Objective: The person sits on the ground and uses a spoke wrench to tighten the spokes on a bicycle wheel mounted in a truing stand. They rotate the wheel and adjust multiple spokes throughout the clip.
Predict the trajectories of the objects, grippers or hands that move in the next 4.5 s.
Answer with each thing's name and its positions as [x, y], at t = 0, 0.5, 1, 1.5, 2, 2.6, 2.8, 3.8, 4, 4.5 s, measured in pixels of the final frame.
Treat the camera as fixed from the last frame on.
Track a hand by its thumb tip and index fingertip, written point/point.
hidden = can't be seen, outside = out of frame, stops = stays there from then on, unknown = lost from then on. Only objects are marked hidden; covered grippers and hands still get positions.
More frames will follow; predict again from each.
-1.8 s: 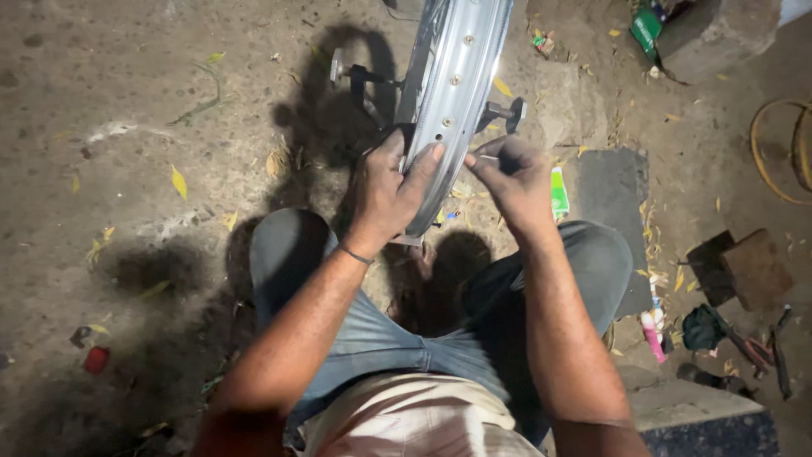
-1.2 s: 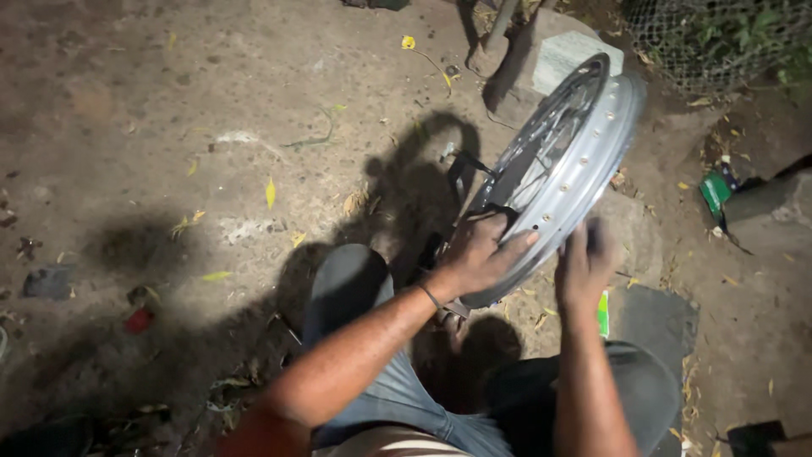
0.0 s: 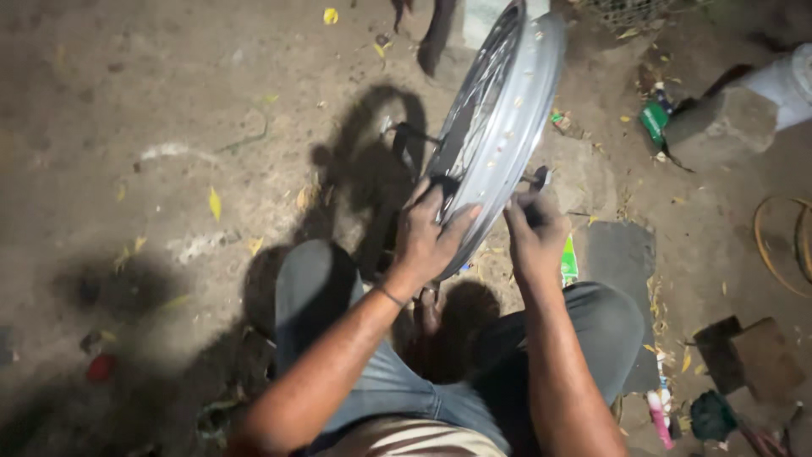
silver spoked wheel: [492, 140] [489, 142] [478, 150] [468, 162] [470, 164] [470, 162] [476, 158] [472, 167] [475, 171] [457, 158]
small metal spoke wrench: hidden [509, 213] [508, 209] [496, 246] [506, 225] [519, 199] [522, 193] hidden hidden hidden
left hand: [473, 210]/[456, 197] [466, 213]/[464, 200] [470, 219]/[468, 206] [470, 219]/[464, 211] [470, 214]/[467, 204] [477, 199]/[468, 182] [471, 216]/[460, 199] [477, 211]/[468, 215] [479, 216]/[466, 219] [469, 201]/[460, 200]
right hand: [509, 203]/[511, 207] [500, 210]/[505, 204] [501, 221]/[502, 204] [490, 234]/[484, 228] [482, 223]/[481, 212] [501, 208]/[496, 213] [520, 203]/[519, 209] [490, 243]/[486, 259] [500, 229]/[491, 221] [485, 239]/[475, 254]

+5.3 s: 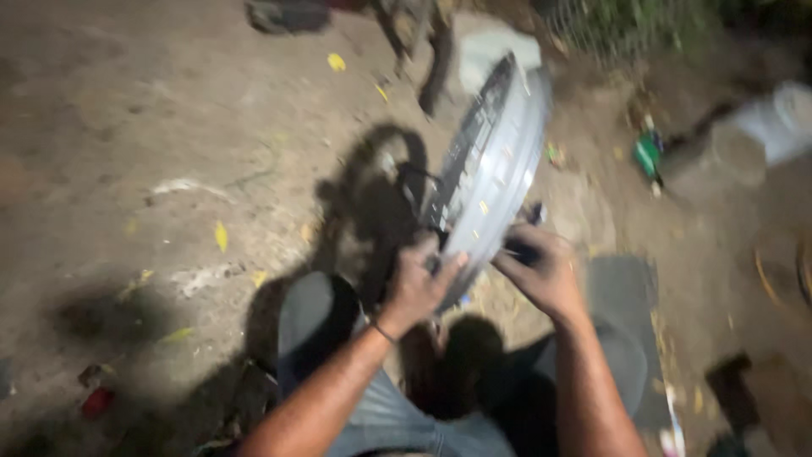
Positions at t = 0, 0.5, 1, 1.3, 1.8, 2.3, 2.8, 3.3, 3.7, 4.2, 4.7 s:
silver spoked wheel: [485, 178] [464, 192] [472, 197] [470, 197] [465, 182] [472, 182] [468, 193] [472, 200] [471, 200] [471, 194] [460, 191]
left hand: [465, 254]/[446, 258] [458, 247]/[453, 243] [464, 256]/[459, 248] [465, 258]/[460, 249] [451, 249]/[447, 237] [462, 245]/[432, 249] [435, 241]/[445, 229] [440, 244]/[463, 234] [444, 246]/[467, 239] [440, 236]/[441, 228] [461, 246]/[449, 237]
right hand: [487, 246]/[495, 226] [475, 259]/[463, 277] [503, 251]/[505, 228] [487, 259]/[504, 252] [495, 230]/[502, 236] [481, 254]/[484, 240] [518, 250]/[515, 250] [519, 256]/[516, 258] [515, 258]/[512, 259] [503, 253]/[501, 254] [488, 247]/[485, 239]

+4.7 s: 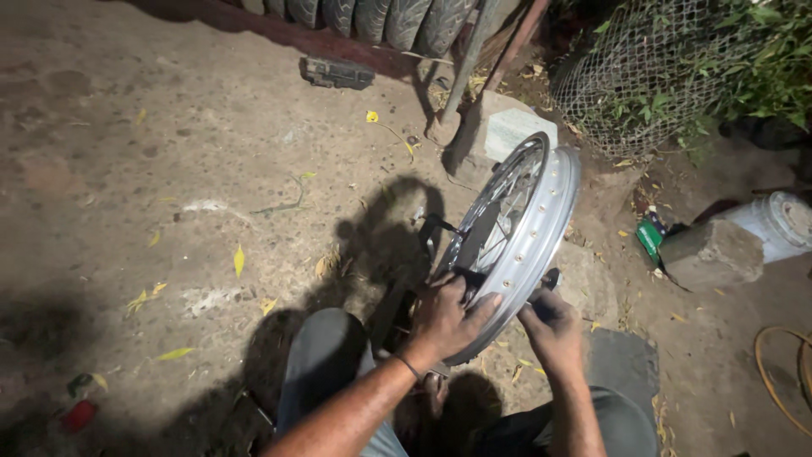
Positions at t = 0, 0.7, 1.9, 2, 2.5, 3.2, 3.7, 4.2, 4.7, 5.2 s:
silver spoked wheel: [505, 245] [513, 246] [520, 239] [509, 239] [513, 241] [530, 247] [528, 237] [519, 248] [527, 254] [536, 262]
left hand: [497, 297]/[484, 286] [507, 296]/[505, 291] [508, 287]/[502, 279] [506, 288]/[493, 282] [507, 287]/[493, 287] [509, 294]/[486, 297] [510, 289]/[490, 291] [514, 280]/[499, 281] [514, 293]/[500, 289] [518, 299]/[495, 301]
right hand: [513, 303]/[512, 294] [529, 318]/[532, 324] [514, 317]/[507, 317] [511, 323]/[506, 322] [509, 319]/[503, 328] [516, 318]/[518, 326] [516, 327]/[507, 332] [509, 306]/[508, 301] [543, 252]/[533, 249] [519, 334]/[509, 355]

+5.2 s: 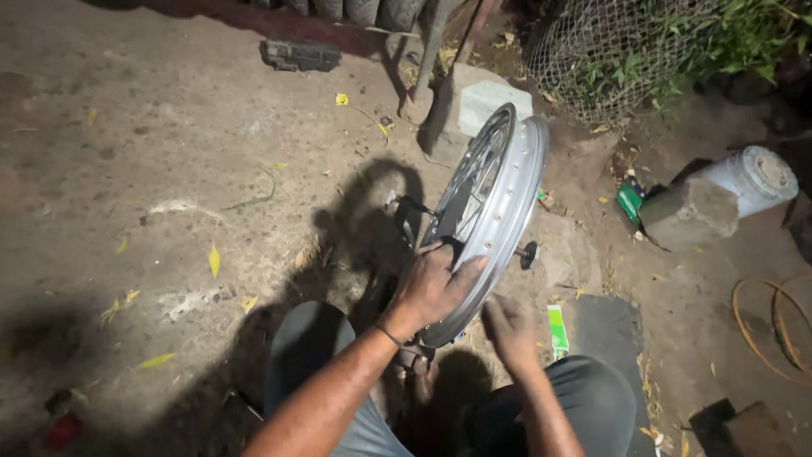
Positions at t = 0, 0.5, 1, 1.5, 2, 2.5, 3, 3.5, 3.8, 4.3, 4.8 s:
silver spoked wheel: [483, 222] [472, 212] [475, 199] [442, 270] stops
small metal spoke wrench: hidden [515, 276] [512, 264] [535, 253] hidden hidden hidden hidden [442, 302] [437, 300] [437, 296]
left hand: [480, 263]/[459, 268] [516, 111]/[506, 110] [390, 319]/[377, 309] [382, 311]/[376, 291] [371, 293]/[377, 279] [360, 283]/[367, 269] [357, 279]/[363, 266] [350, 284]/[357, 273] [356, 292]/[363, 284] [361, 290]/[359, 291] [379, 301]/[373, 295]
right hand: [491, 299]/[484, 320] [525, 293]/[512, 315] [517, 280]/[500, 291] [530, 268]/[526, 267] [489, 257]/[494, 265] [537, 257]/[536, 266] [625, 284]/[615, 301] [481, 281]/[485, 286] [437, 312]/[442, 295] [437, 307]/[440, 298] [435, 303]/[442, 294]

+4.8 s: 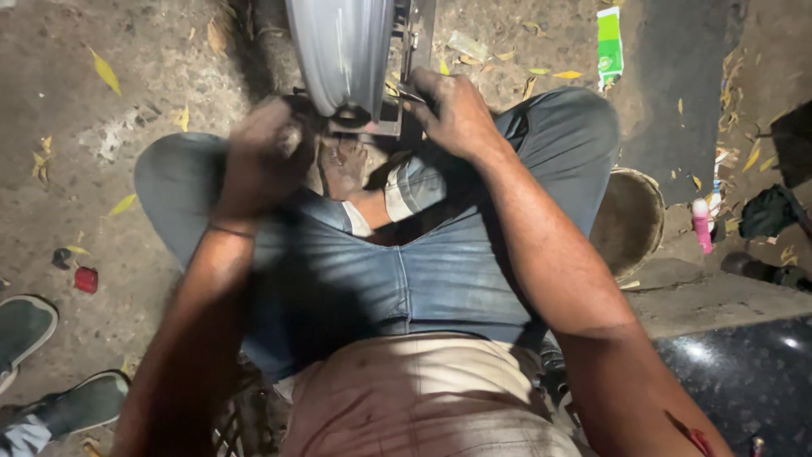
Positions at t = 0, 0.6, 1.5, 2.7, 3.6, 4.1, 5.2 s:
silver spoked wheel: [341, 56] [341, 56] [341, 56] [348, 48] [343, 38] [340, 27] outside
small metal spoke wrench: [410, 94] [411, 99] [412, 99] [413, 104] [417, 99] [415, 101] [427, 39]
left hand: [313, 131]/[300, 126] [344, 126]/[321, 139] [344, 127]/[318, 145] [332, 112]/[323, 111] [350, 123]/[350, 123] [346, 122]/[349, 131] [355, 50]/[354, 24]
right hand: [409, 107]/[418, 89] [410, 113]/[420, 95] [406, 113]/[423, 101] [408, 113]/[414, 87] [413, 111]/[418, 88] [410, 117]/[412, 88] [412, 48]/[408, 28]

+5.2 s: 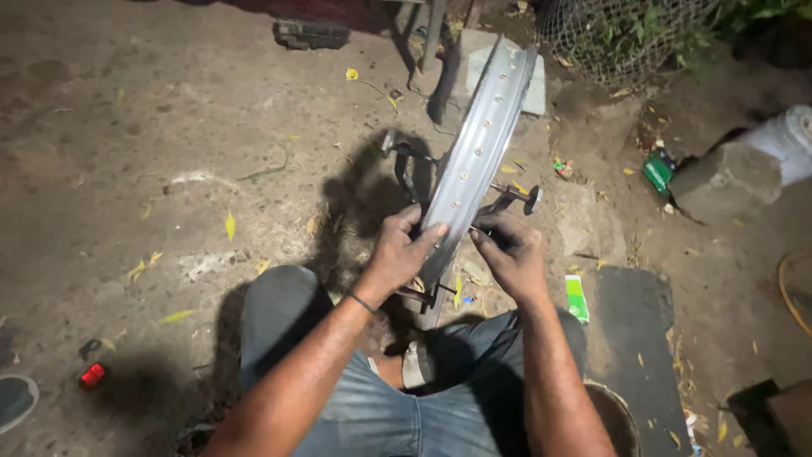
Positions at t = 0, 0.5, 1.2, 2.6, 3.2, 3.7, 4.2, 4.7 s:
silver spoked wheel: [472, 165] [473, 163] [471, 148] [474, 153] [471, 150] [453, 181] [462, 160] [465, 151]
left hand: [442, 227]/[442, 216] [441, 227]/[438, 223] [434, 229]/[434, 225] [445, 224]/[434, 228] [449, 213]/[443, 213] [446, 207]/[445, 196] [437, 219]/[437, 208] [441, 215]/[438, 214]
right hand: [469, 234]/[470, 224] [480, 219]/[485, 217] [474, 222]/[484, 196] [475, 183]/[476, 180] [487, 152]/[479, 162] [467, 227]/[466, 223] [455, 228]/[456, 221] [478, 230]/[482, 224]

